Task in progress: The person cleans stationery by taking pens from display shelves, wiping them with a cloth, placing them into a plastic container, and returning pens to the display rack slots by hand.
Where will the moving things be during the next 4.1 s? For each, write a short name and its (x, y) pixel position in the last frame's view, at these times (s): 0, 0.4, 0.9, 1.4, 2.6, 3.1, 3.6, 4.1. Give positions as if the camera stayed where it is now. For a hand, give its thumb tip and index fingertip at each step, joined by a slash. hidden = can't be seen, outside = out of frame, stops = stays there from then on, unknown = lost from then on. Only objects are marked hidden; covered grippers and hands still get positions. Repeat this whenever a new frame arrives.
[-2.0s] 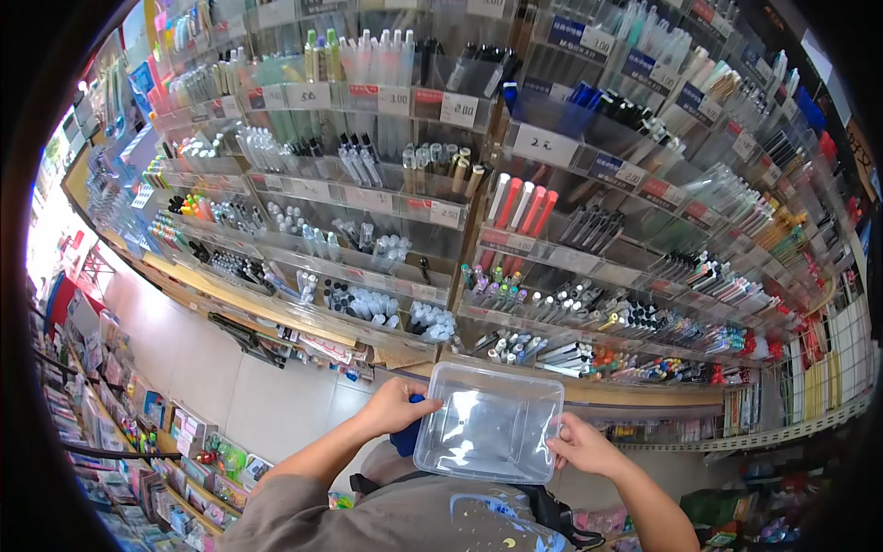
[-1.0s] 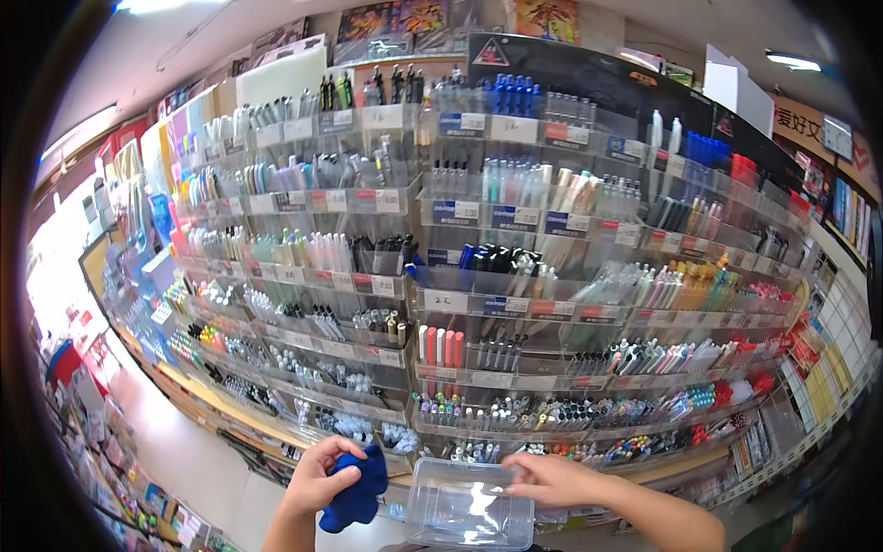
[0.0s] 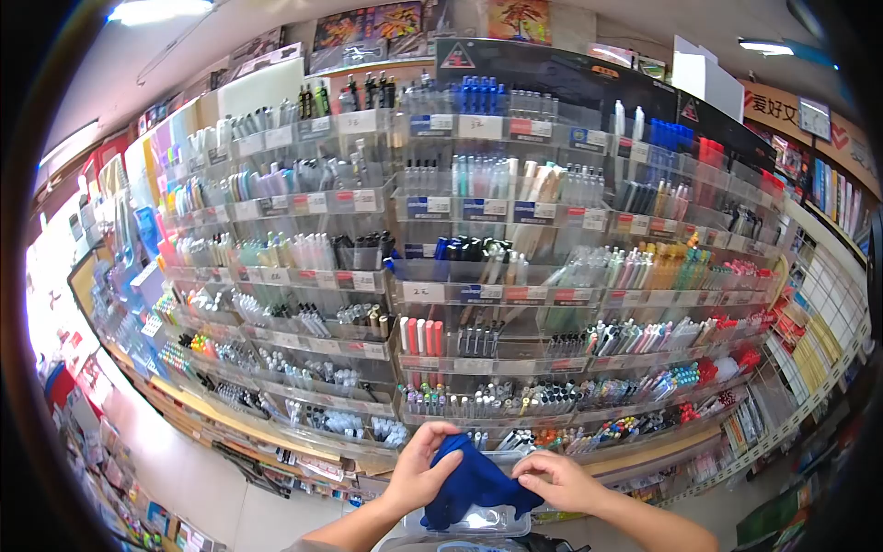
blue cloth: (473, 486) (527, 471) (526, 467) (475, 473) (468, 481) (490, 457) (517, 469) (586, 462)
left hand: (462, 455)/(457, 430) (554, 521)/(577, 499) (520, 485)/(530, 465) (403, 459)/(401, 450) (457, 457)/(461, 429) (445, 410)/(445, 404) (504, 404)/(502, 392) (582, 302)/(589, 279)
right hand: (521, 479)/(518, 476) (508, 458)/(484, 462) (531, 447)/(520, 443) (534, 430)/(532, 420) (510, 461)/(509, 454) (553, 406)/(540, 416) (520, 443)/(495, 444) (588, 444)/(569, 430)

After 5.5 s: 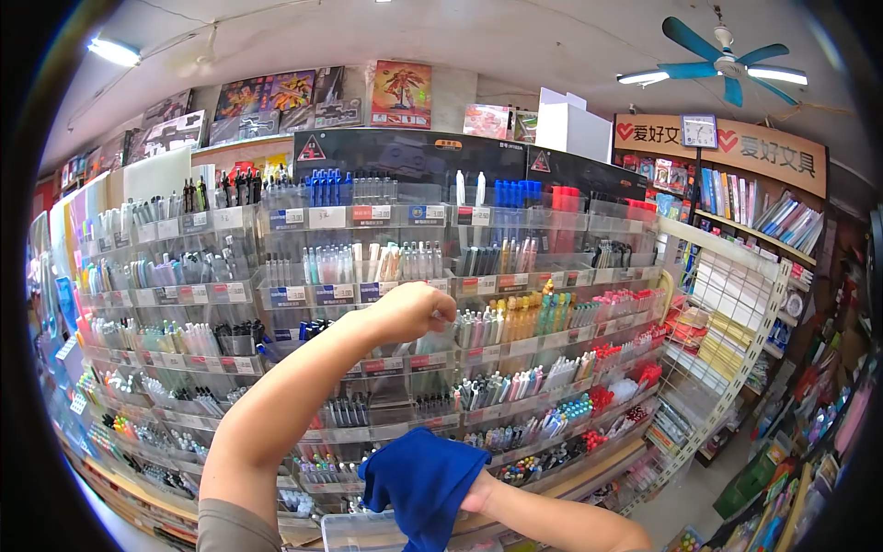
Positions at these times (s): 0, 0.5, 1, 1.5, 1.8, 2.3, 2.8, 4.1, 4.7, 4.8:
blue cloth: (422, 480) (419, 485) (425, 487) (432, 472) (398, 501) outside outside (383, 519) (393, 525) (398, 527)
bunch of teal pens: hidden hidden (433, 330) (390, 337) (411, 495) (350, 518) (321, 501) (400, 545) (405, 547) (409, 551)
left hand: (440, 329)/(447, 319) (440, 324)/(450, 317) (434, 307)/(440, 301) (353, 286)/(362, 281) (382, 452)/(388, 446) (330, 504)/(331, 489) (324, 490)/(336, 493) outside outside outside
right hand: (417, 453)/(390, 453) (415, 454)/(390, 450) (416, 450)/(392, 452) (455, 426)/(418, 432) (409, 469)/(392, 474) (386, 543)/(378, 541) (383, 542)/(378, 541) (385, 516)/(386, 510) (387, 522)/(388, 517) (390, 523)/(392, 519)

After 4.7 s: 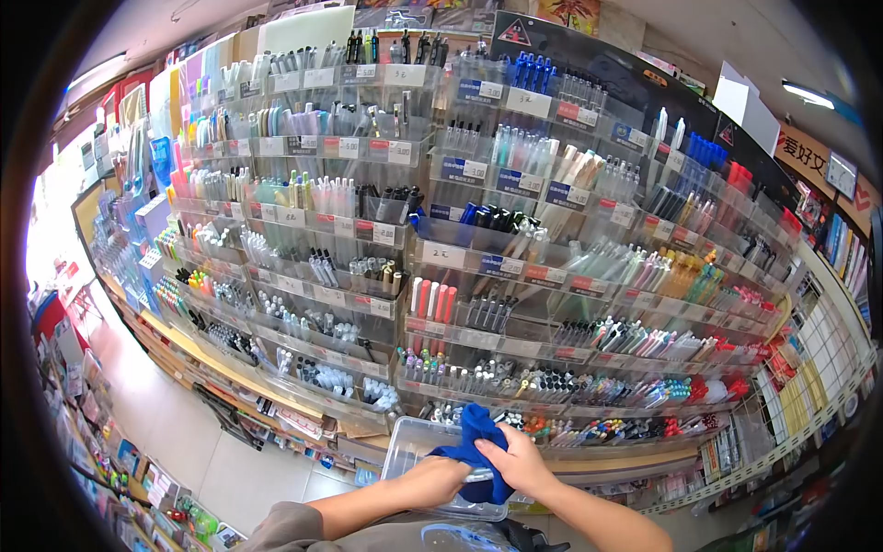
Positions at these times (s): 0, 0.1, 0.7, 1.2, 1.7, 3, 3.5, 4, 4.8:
blue cloth: (480, 448) (480, 452) (479, 452) (520, 439) (571, 407) (515, 369) (466, 400) (487, 433) (527, 460)
bunch of teal pens: (476, 475) (476, 479) (463, 456) (451, 432) (459, 478) (463, 473) (456, 473) (447, 479) (433, 490)
left hand: (463, 485)/(460, 478) (456, 486)/(455, 480) (469, 505)/(483, 499) (456, 451)/(466, 455) (439, 487)/(446, 470) (443, 494)/(445, 476) (453, 484)/(454, 466) (472, 450)/(476, 425) (506, 415)/(510, 412)
right hand: (477, 444)/(477, 438) (477, 445)/(477, 441) (479, 441)/(471, 448) (579, 396)/(550, 396) (623, 361)/(609, 343) (546, 330)/(531, 295) (495, 387)/(475, 361) (511, 402)/(487, 412) (541, 438)/(514, 435)

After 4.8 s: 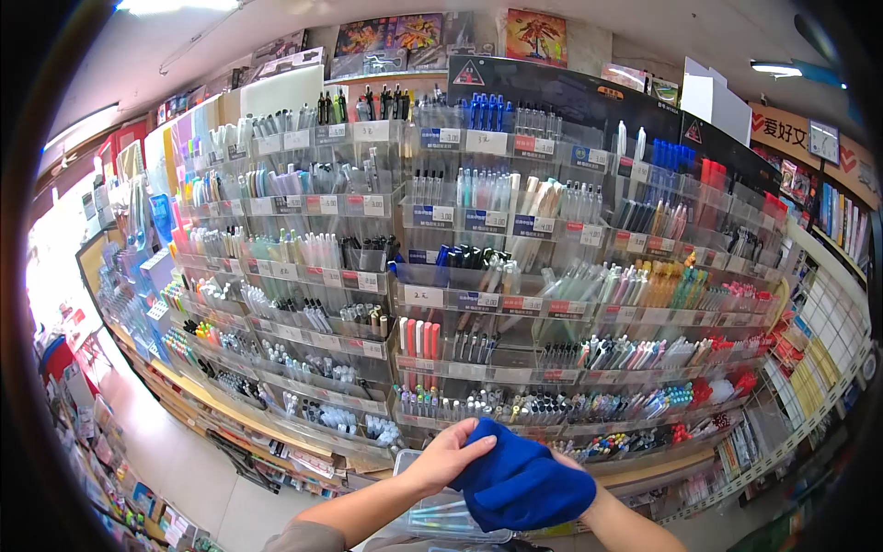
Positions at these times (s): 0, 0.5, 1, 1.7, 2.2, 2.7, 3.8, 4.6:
blue cloth: (521, 480) (541, 464) (530, 491) (536, 479) (546, 477) (547, 461) (484, 486) (490, 482)
white pen: hidden hidden hidden hidden (552, 280) (501, 247) (464, 438) (455, 431)
left hand: (493, 439)/(499, 436) (498, 426)/(500, 425) (501, 434)/(499, 436) (557, 286)/(555, 277) (543, 248)/(536, 245) (461, 207)/(472, 212) (443, 412)/(447, 416) (410, 399)/(418, 407)
right hand: (535, 459)/(508, 458) (583, 432)/(556, 425) (522, 492)/(501, 471) (537, 455)/(512, 442) (559, 442)/(530, 433) (591, 407)/(545, 409) (483, 468)/(476, 462) (500, 457)/(497, 445)

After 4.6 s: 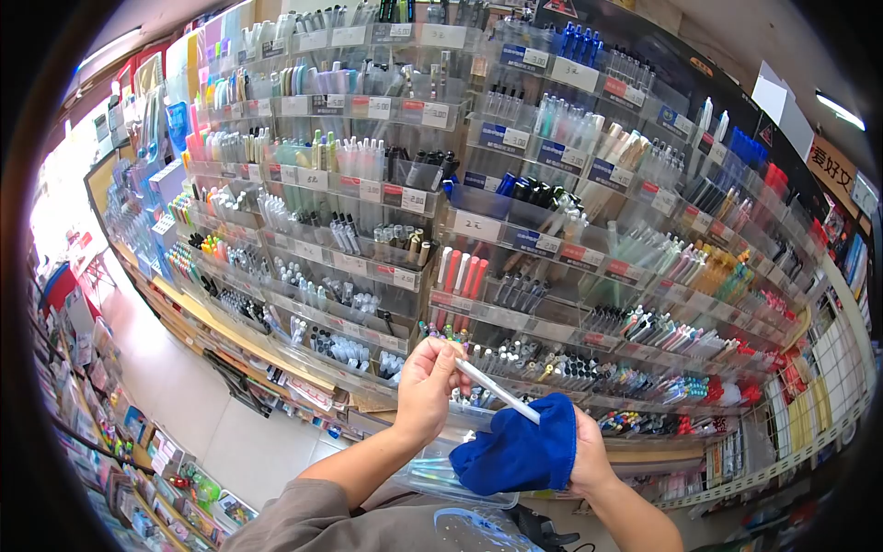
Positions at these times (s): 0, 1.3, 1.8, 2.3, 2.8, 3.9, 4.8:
blue cloth: (521, 451) (559, 435) (605, 429) (613, 442) (584, 453) (554, 418) (495, 459)
white pen: (497, 391) (501, 400) (470, 450) (459, 453) (459, 453) (459, 453) hidden
bunch of peach and pale blue pens: hidden hidden hidden hidden hidden (546, 400) (491, 407)
left hand: (448, 345)/(454, 356) (475, 431)/(478, 422) (433, 449)/(437, 445) (489, 420)/(494, 408) (583, 223)/(588, 220) (519, 347)/(519, 343) (489, 367)/(506, 374)
right hand: (538, 424)/(535, 410) (607, 400)/(587, 393) (669, 383)/(624, 378) (667, 396)/(613, 397) (626, 404)/(582, 406) (587, 369)/(542, 371) (490, 449)/(481, 436)

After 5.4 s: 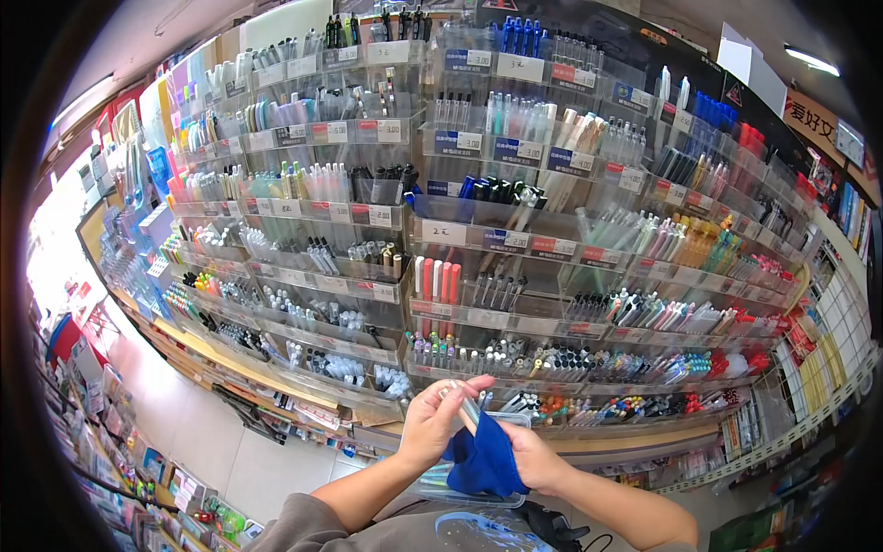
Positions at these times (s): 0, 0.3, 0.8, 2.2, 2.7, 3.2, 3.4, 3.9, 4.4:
blue cloth: (484, 458) (482, 460) (478, 465) (508, 461) (502, 454) (489, 460) (495, 456) (488, 460) (499, 465)
bunch of peach and pale blue pens: (465, 411) (454, 399) (402, 365) (502, 429) (496, 418) (456, 440) (460, 458) (425, 430) (438, 417)
left hand: (460, 390)/(475, 394) (449, 384)/(465, 384) (399, 347)/(415, 352) (491, 460)/(488, 442) (489, 449)/(494, 444) (462, 446)/(461, 440) (477, 467)/(471, 457) (426, 425)/(419, 419) (417, 401)/(424, 405)
right hand: (475, 445)/(463, 434) (478, 438)/(462, 428) (483, 445)/(470, 435) (514, 439)/(517, 432) (499, 441)/(497, 428) (475, 480)/(483, 462) (475, 493)/(480, 476) (483, 491)/(487, 475) (508, 467)/(508, 448)

